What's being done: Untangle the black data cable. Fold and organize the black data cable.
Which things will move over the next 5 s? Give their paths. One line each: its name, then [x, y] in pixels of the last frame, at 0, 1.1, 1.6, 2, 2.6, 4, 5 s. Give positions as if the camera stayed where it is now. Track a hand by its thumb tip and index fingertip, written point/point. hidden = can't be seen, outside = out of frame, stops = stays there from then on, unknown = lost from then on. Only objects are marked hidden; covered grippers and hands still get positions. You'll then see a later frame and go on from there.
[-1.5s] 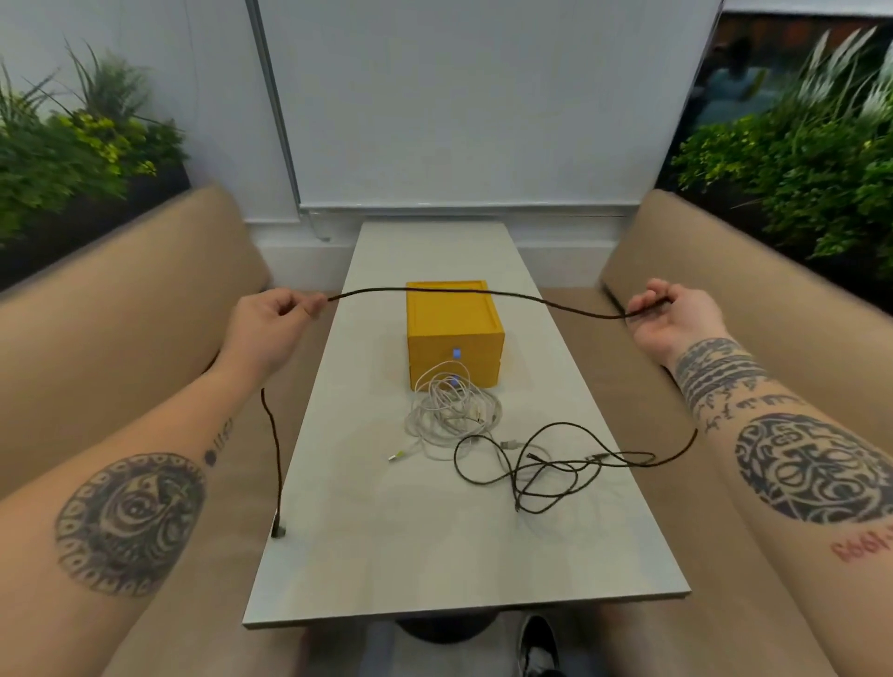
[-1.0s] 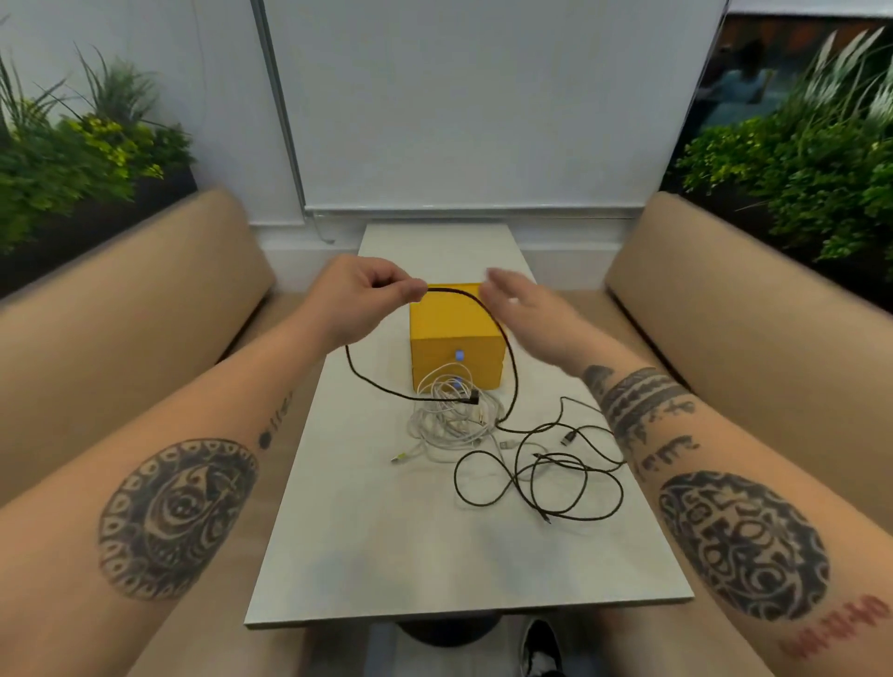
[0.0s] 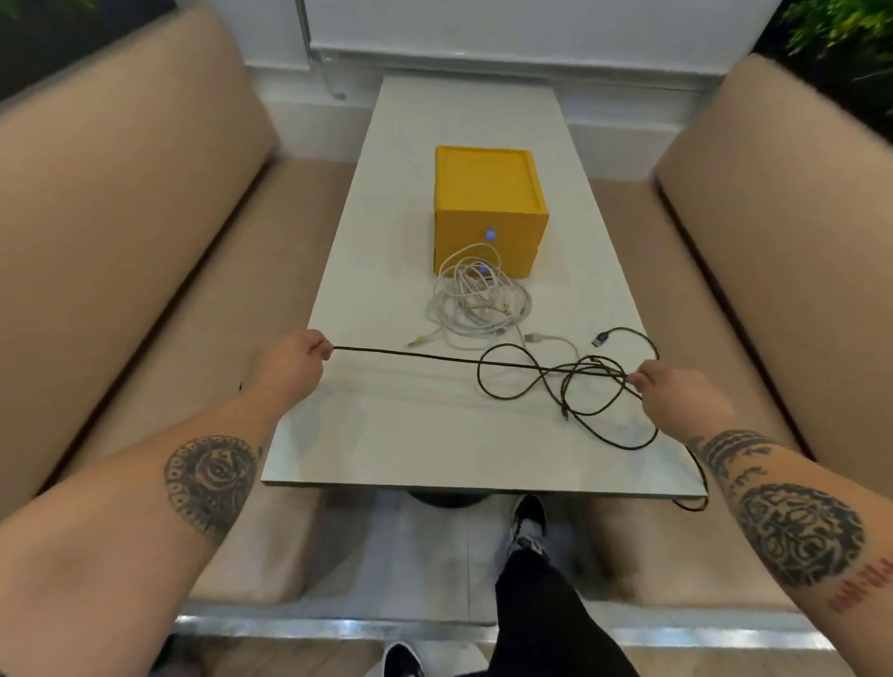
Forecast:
long black cable with angled plug: [481, 362] [548, 345] [571, 343] [620, 313] [639, 68] [472, 156] [493, 156]
left hand: [311, 349]/[325, 361] [530, 361]/[531, 339] [442, 306]/[459, 316] [470, 293]/[484, 308] [516, 162]/[531, 186] [327, 44]/[334, 33] [323, 22]/[370, 47]
right hand: [639, 376]/[637, 387] [560, 334]/[586, 352] [686, 378]/[690, 399] [720, 393]/[716, 412] [592, 237]/[568, 258] [555, 204]/[545, 243] [597, 240]/[592, 263]

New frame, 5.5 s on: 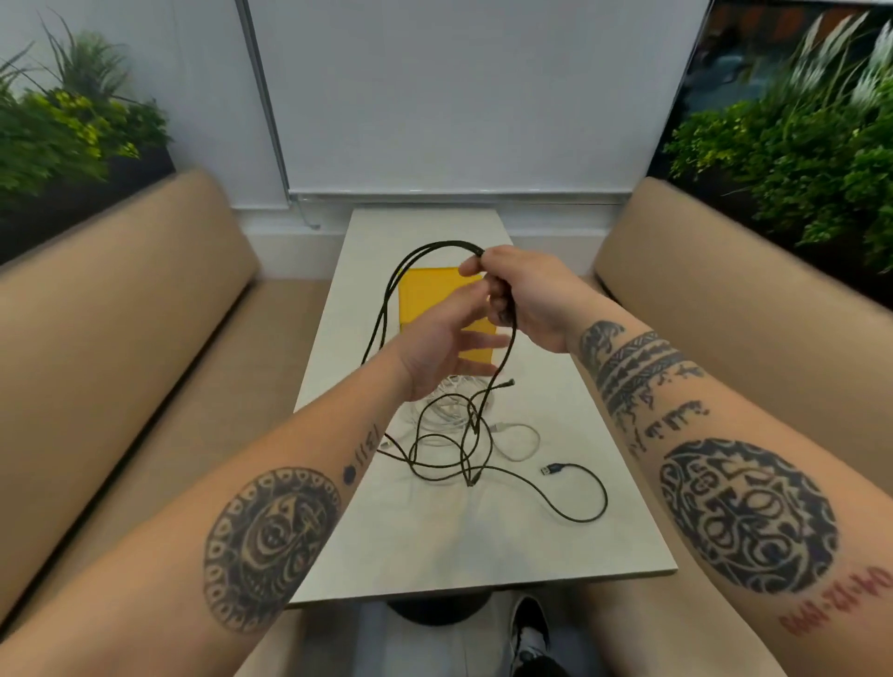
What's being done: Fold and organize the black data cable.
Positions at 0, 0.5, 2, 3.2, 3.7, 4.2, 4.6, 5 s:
long black cable with angled plug: [440, 244] [502, 198] [540, 241] [434, 260] [419, 409] [416, 439] [452, 386] [388, 350]
left hand: [496, 285]/[512, 289] [402, 356]/[388, 389] [516, 231]/[534, 261] unknown
right hand: [484, 260]/[463, 272] [631, 184]/[604, 175] [496, 279]/[506, 287] [579, 312]/[590, 332] [615, 452]/[632, 476] [616, 458]/[620, 473] [517, 408]/[533, 429] [429, 312]/[461, 332]

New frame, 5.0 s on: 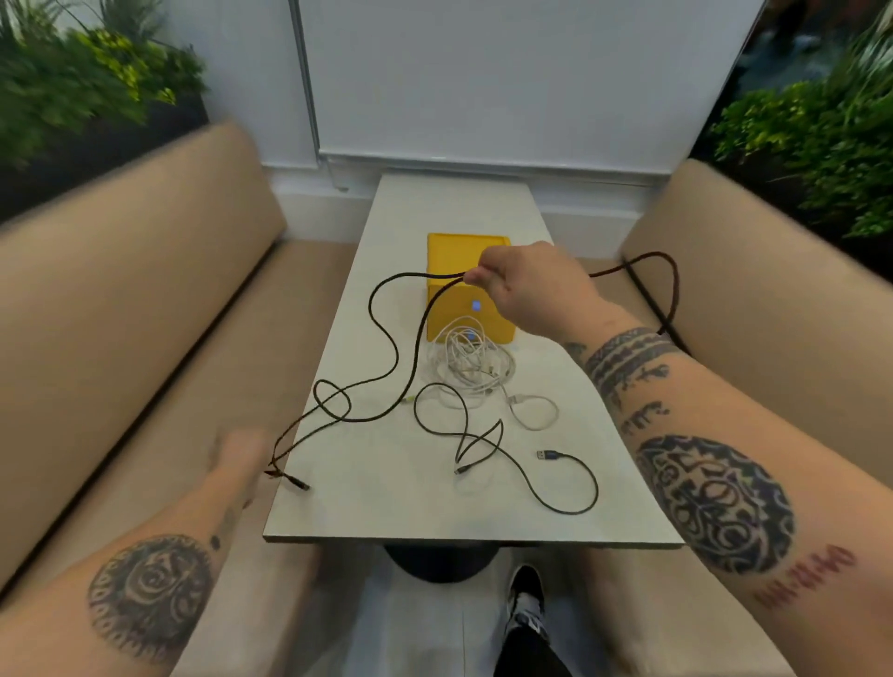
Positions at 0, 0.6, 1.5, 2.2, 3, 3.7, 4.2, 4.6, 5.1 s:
long black cable with angled plug: [426, 300] [432, 278] [452, 501] [463, 411] [480, 453] [479, 459] [480, 468] [484, 478] [487, 487]
left hand: [261, 430]/[269, 435] [332, 330]/[327, 351] [361, 473]/[319, 490] [383, 395]/[363, 423] [351, 450]/[353, 459] [329, 442]/[334, 448] [319, 462]/[327, 459] [344, 469]/[353, 450] [383, 464]/[387, 456]
right hand: [468, 265]/[498, 289] [549, 222]/[560, 242] [550, 493]/[567, 527] [555, 404]/[556, 400] [637, 460]/[617, 456] [662, 459]/[634, 441] [644, 469]/[635, 451] [604, 469]/[624, 436] [611, 456]/[606, 433]

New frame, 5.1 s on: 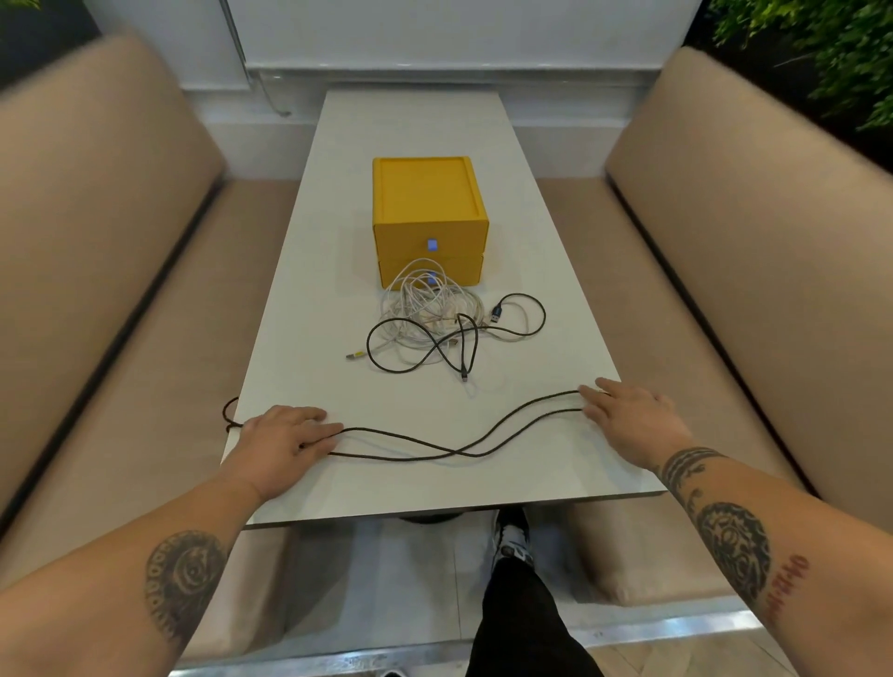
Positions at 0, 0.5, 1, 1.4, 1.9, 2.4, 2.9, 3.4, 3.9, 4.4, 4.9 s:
long black cable with angled plug: [453, 451] [450, 425] [448, 422] [453, 429] stops
short black USB cable: [458, 332] [458, 332] [458, 332] [458, 332] [455, 335] [463, 277] [493, 217] [400, 79] [461, 157] [529, 79] [459, 172]
left hand: [335, 437]/[341, 426] [370, 427]/[373, 422] [387, 416]/[390, 411] [390, 423]/[385, 404] [414, 361]/[422, 362] [420, 247]/[425, 237] [419, 35]/[438, 51] outside [270, 188]/[290, 203] [220, 127]/[263, 117] outside
right hand: [589, 406]/[584, 380] [601, 393]/[618, 361] [612, 408]/[624, 384] [601, 377]/[601, 363] [472, 339]/[484, 337] [477, 199]/[466, 220] [487, 22]/[466, 68] [516, 127]/[524, 179] [516, 114]/[527, 156] outside outside

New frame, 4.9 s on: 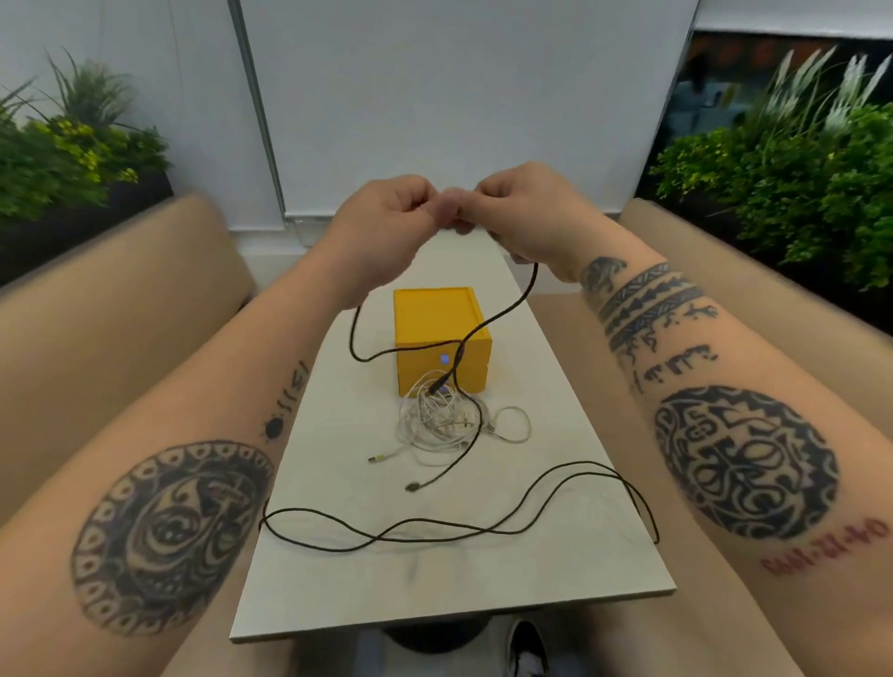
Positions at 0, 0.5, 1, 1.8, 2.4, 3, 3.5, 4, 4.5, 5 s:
long black cable with angled plug: [467, 530] [467, 530] [467, 530] [467, 530] [467, 530] [467, 530] [467, 530] [467, 530] [467, 530] [452, 550]
short black USB cable: [474, 314] [480, 310] [469, 316] [504, 485] [496, 410] [476, 491] [465, 482] [441, 435] [434, 475] [451, 479]
left hand: [451, 194]/[447, 224] [365, 249]/[370, 266] [316, 256]/[323, 272] [436, 373]/[427, 384] [376, 336]/[371, 346] [369, 410]/[365, 423] [383, 402]/[378, 410] [353, 415]/[343, 419] [261, 506]/[269, 516] [306, 504]/[303, 484]
right hand: [451, 188]/[468, 229] [544, 340]/[547, 368] [614, 373]/[612, 398] [611, 511]/[626, 506] [637, 441]/[645, 467] [617, 471]/[613, 481] [514, 440]/[518, 407] [470, 454]/[468, 465] [479, 474]/[481, 482] [484, 485]/[481, 482]

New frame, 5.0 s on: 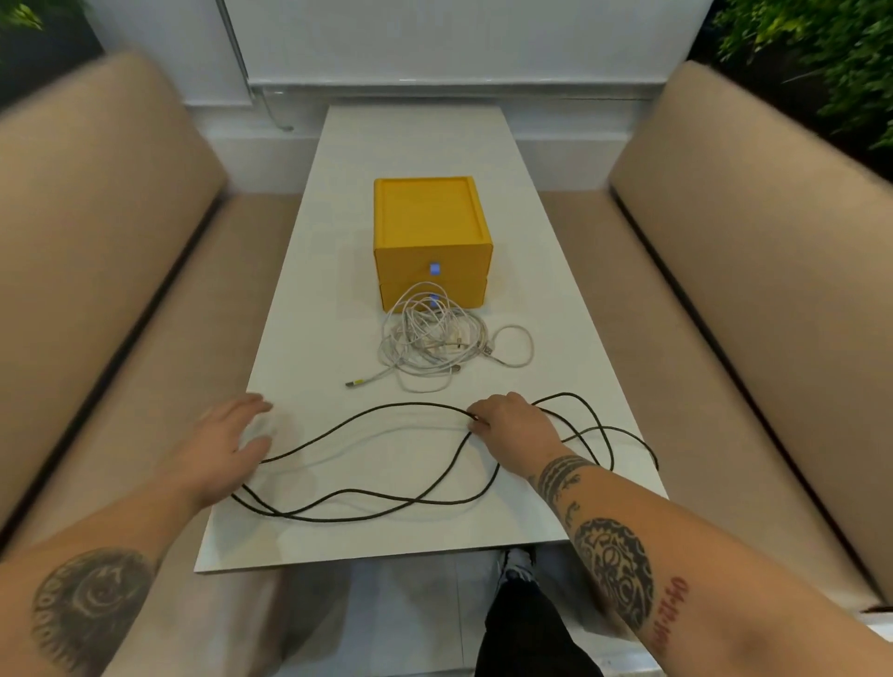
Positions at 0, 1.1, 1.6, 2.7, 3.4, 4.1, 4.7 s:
long black cable with angled plug: [433, 496] [496, 436] [506, 373] [364, 301] [342, 335] [312, 325] [296, 355]
short black USB cable: [440, 406] [475, 429] [513, 358] [440, 238] [408, 222] [381, 254] [398, 222]
left hand: [268, 438]/[268, 413] [473, 429]/[466, 427] [526, 399]/[504, 313] [359, 104]/[404, 150] [375, 147]/[406, 194] [383, 61]/[389, 144] [329, 65]/[349, 113]
right hand: [475, 417]/[472, 411] [629, 468]/[630, 466] [546, 348]/[536, 349] [447, 147]/[424, 156] [458, 183]/[431, 190] [425, 93]/[415, 117] [418, 64]/[403, 60]

